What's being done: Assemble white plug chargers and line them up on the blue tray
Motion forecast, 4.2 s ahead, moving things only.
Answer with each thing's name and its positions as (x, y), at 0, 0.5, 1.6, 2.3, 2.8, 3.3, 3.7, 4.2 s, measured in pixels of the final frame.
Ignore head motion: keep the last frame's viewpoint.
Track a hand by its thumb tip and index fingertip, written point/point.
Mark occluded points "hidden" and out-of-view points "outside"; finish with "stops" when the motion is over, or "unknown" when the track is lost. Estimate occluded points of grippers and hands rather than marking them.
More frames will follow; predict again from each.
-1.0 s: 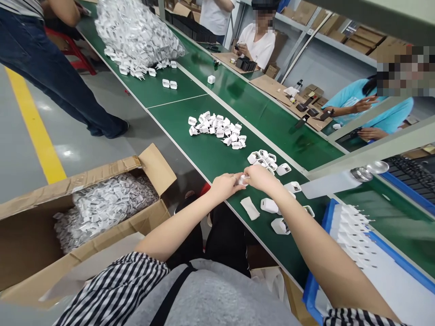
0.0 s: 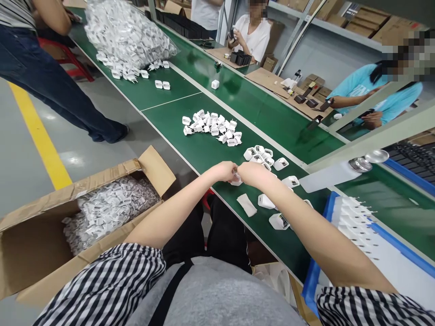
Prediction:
white charger housing: (236, 180) (235, 179) (338, 208) (342, 265) hidden hidden hidden hidden
white pronged plug cap: (237, 175) (238, 174) (355, 205) (351, 267) hidden hidden hidden hidden
white charger housing: (266, 202) (266, 202) (266, 202) (266, 202) (266, 202) (259, 189) stops
white pronged plug cap: hidden hidden hidden hidden hidden hidden (222, 137) (255, 152)
left hand: (236, 180)/(238, 176) (235, 182)/(235, 170) (296, 203)/(297, 189) (241, 183)/(240, 180) (262, 202)/(263, 187) (256, 195)/(260, 185) (226, 141)/(224, 134) (251, 153)/(254, 150)

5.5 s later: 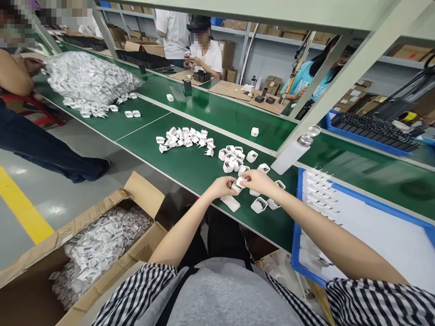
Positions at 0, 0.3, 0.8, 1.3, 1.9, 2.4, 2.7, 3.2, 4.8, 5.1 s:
white charger housing: (236, 187) (237, 187) (238, 189) (237, 188) (239, 188) (239, 189) (241, 188) (361, 230) hidden hidden
white pronged plug cap: (242, 181) (239, 185) (239, 186) (239, 185) (240, 185) (240, 186) (241, 184) (375, 231) hidden hidden
white charger housing: (255, 132) (255, 132) (255, 132) (255, 132) (255, 132) (255, 132) (255, 132) (255, 132) (350, 168) (258, 183)
white pronged plug cap: hidden hidden hidden hidden hidden hidden hidden hidden (188, 142) (202, 151)
left hand: (239, 195)/(236, 182) (242, 196)/(236, 185) (243, 194)/(236, 185) (242, 195)/(238, 184) (241, 192)/(239, 182) (241, 192)/(236, 184) (241, 189)/(238, 181) (306, 205)/(302, 200) (193, 147)/(192, 138) (205, 151)/(204, 149)
right hand: (240, 181)/(241, 183) (240, 186)/(238, 185) (242, 187)/(241, 187) (241, 187)/(242, 185) (241, 187)/(242, 186) (241, 187)/(240, 185) (244, 184)/(244, 185) (374, 229)/(372, 228) (324, 180)/(321, 167) (254, 187)/(252, 180)

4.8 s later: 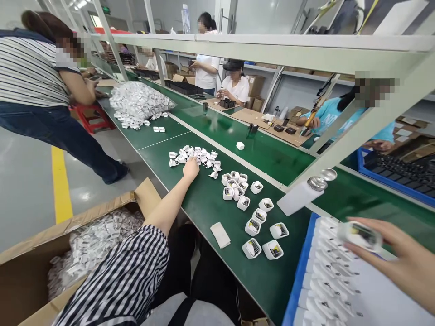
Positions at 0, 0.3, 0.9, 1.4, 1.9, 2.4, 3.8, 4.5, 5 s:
white charger housing: (360, 236) (248, 222) (222, 214) (224, 212) (226, 211) (228, 209) (225, 212) stops
white pronged plug cap: (195, 160) (204, 172) (225, 196) (235, 209) (236, 205) (235, 206) (227, 210) stops
white charger housing: (240, 145) (240, 145) (240, 145) (240, 145) (240, 145) (240, 145) hidden hidden (329, 197)
left hand: (198, 165)/(200, 157) (206, 172)/(206, 170) (221, 202)/(221, 199) (223, 211)/(225, 199) (228, 219)/(231, 204) (231, 219)/(231, 200) (227, 216)/(230, 203) (230, 211)/(232, 205) (229, 211)/(232, 205)
right hand: (331, 239)/(329, 222) (245, 224)/(246, 214) (233, 194)/(228, 193) (237, 215)/(239, 206) (235, 207)/(238, 203) (235, 208)/(237, 205) (234, 209)/(231, 211) (329, 181)/(324, 179) (320, 187)/(323, 183)

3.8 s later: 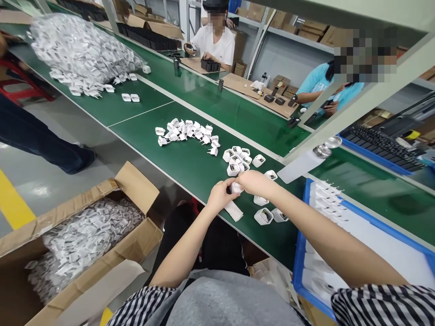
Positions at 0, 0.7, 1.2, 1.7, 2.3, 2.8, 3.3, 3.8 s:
white charger housing: hidden hidden (322, 164) (384, 171) (251, 198) (246, 198) stops
left hand: (238, 193)/(238, 180) (241, 187)/(240, 182) (240, 187)/(240, 182) (239, 187)/(239, 177) (238, 188)/(236, 181) (235, 185)/(238, 178) (237, 184)/(234, 184) (234, 188)/(235, 188)
right hand: (245, 185)/(241, 187) (344, 148)/(335, 147) (316, 156)/(317, 152) (365, 162)/(359, 159) (254, 204)/(251, 195) (241, 185)/(240, 181) (240, 184)/(239, 186) (233, 185)/(237, 184)

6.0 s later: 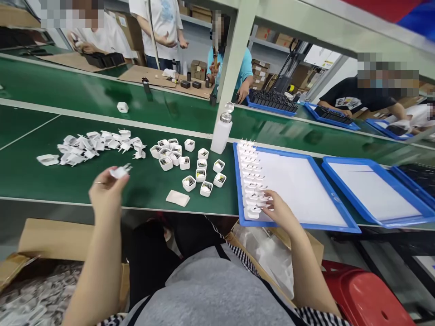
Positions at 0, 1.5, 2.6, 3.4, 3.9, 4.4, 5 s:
white charger housing: (206, 188) (207, 188) (208, 196) stops
white pronged plug cap: (120, 172) (234, 186) (212, 190) stops
left hand: (132, 170)/(124, 165) (212, 190)/(207, 180) (212, 200)/(209, 187) (212, 201)/(209, 187) (213, 201)/(210, 187) (211, 201)/(211, 187) (212, 198)/(214, 188)
right hand: (262, 206)/(260, 190) (239, 186)/(235, 181) (215, 189)/(211, 189) (214, 192)/(213, 192) (219, 189)/(215, 191) (215, 191)/(212, 189) (245, 127)/(246, 133)

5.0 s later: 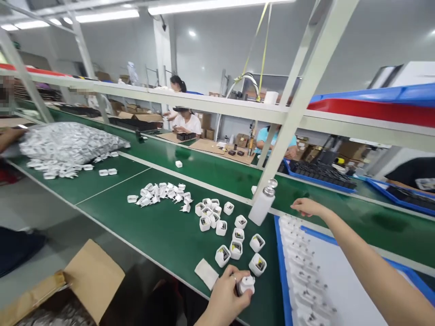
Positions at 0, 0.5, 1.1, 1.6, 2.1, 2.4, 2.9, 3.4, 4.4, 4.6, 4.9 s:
white charger housing: (245, 287) (245, 289) (244, 291) (242, 288) (246, 293) outside outside outside outside stops
white pronged plug cap: (248, 282) (247, 283) (246, 285) (244, 283) (248, 286) outside outside outside outside stops
white charger housing: (254, 189) (267, 192) (288, 197) (261, 264) (245, 269) stops

